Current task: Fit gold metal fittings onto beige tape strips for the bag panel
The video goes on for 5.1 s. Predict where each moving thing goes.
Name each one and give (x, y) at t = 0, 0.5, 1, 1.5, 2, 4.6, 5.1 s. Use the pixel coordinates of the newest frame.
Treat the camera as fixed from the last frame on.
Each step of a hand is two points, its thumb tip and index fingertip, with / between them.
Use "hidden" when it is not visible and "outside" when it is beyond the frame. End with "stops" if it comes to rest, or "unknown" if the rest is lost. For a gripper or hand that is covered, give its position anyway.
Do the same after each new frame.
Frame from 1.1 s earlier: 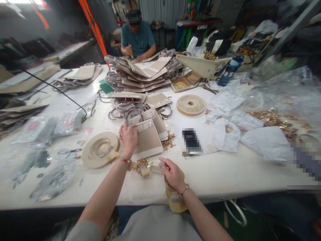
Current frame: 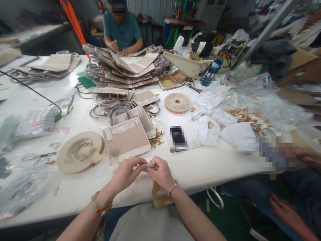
beige bag panel with clasp: (127, 140) (127, 140) (127, 140) (127, 140) (134, 140) (120, 90) (120, 90)
left hand: (146, 165)/(148, 166) (142, 165)/(146, 162) (146, 164)/(147, 164) (130, 123)/(133, 123) (136, 123)/(140, 121) unknown
right hand: (143, 167)/(151, 169) (144, 165)/(145, 160) (147, 161)/(146, 164) (151, 161)/(149, 164) (151, 162)/(150, 165) unknown

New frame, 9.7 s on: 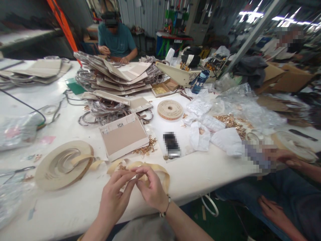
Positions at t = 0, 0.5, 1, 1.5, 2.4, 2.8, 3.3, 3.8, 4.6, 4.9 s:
beige tape strip: (160, 177) (163, 182) (160, 184) (148, 192) (148, 190) (149, 192) (150, 197) stops
left hand: (134, 179)/(138, 176) (131, 178)/(134, 173) (133, 178)/(139, 170) (135, 178)/(139, 179) (105, 129)/(103, 129) (107, 130)/(100, 128) unknown
right hand: (137, 181)/(135, 172) (134, 179)/(139, 183) (136, 175)/(134, 177) (141, 168)/(140, 175) (145, 169)/(143, 170) (144, 173)/(143, 170) (145, 180)/(147, 167) (142, 177)/(145, 184) (136, 178)/(138, 181) (136, 180)/(141, 182)

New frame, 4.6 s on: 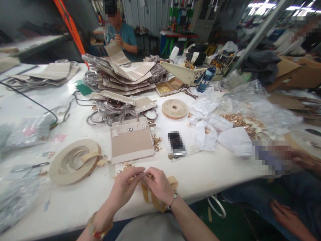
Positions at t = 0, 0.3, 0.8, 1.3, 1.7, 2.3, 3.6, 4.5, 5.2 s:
left hand: (141, 174)/(143, 172) (139, 174)/(146, 171) (143, 169)/(143, 172) (129, 127)/(131, 128) (131, 129)/(131, 124) (145, 162)/(146, 156) (142, 171)/(143, 170) (146, 176)/(149, 176) (138, 129)/(135, 126)
right hand: (142, 176)/(143, 179) (141, 178)/(146, 180) (146, 165)/(146, 171) (152, 164)/(151, 169) (150, 173)/(149, 169) (148, 175)/(146, 169) (144, 174)/(140, 171) (148, 171)/(148, 177) (151, 169)/(149, 175)

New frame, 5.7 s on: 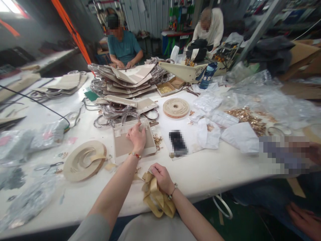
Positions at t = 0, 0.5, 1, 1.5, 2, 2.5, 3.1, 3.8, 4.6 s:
beige tape strip: (157, 197) (157, 197) (156, 198) (156, 195) (156, 198) (153, 202) (153, 197) (156, 192) (156, 196)
beige bag panel with clasp: (133, 141) (133, 141) (135, 143) (122, 94) (136, 101) stops
left hand: (143, 128)/(142, 124) (147, 127)/(145, 121) (142, 121)/(140, 122) (100, 87)/(99, 84) (133, 146)/(133, 144) (141, 172)/(142, 170) (135, 169)/(138, 166) (139, 160)/(139, 161) (140, 163)/(144, 163)
right hand: (151, 167)/(150, 173) (151, 168)/(150, 173) (152, 167)/(151, 172) (151, 167)/(151, 173) (152, 168)/(151, 170) (145, 173)/(140, 159) (140, 170)/(144, 172) (143, 163)/(148, 165) (143, 164)/(142, 163)

